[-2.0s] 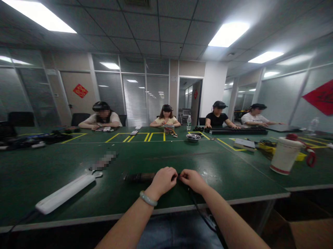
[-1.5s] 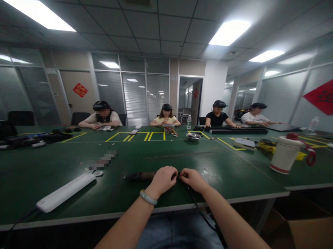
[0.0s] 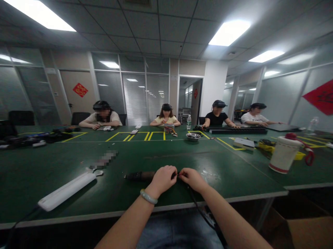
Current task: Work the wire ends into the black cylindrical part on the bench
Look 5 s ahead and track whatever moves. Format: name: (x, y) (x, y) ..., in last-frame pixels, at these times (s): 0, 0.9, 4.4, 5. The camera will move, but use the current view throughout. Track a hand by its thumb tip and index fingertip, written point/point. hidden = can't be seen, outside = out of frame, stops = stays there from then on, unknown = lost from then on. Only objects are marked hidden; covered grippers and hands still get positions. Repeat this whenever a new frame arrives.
black cylindrical electric screwdriver: (151, 176) (151, 177) hidden (158, 176)
black power cable: (199, 209) (198, 208) hidden (204, 194)
left hand: (176, 177)/(176, 176) (174, 177)/(176, 176) (175, 178)/(179, 169) (178, 183)/(175, 172)

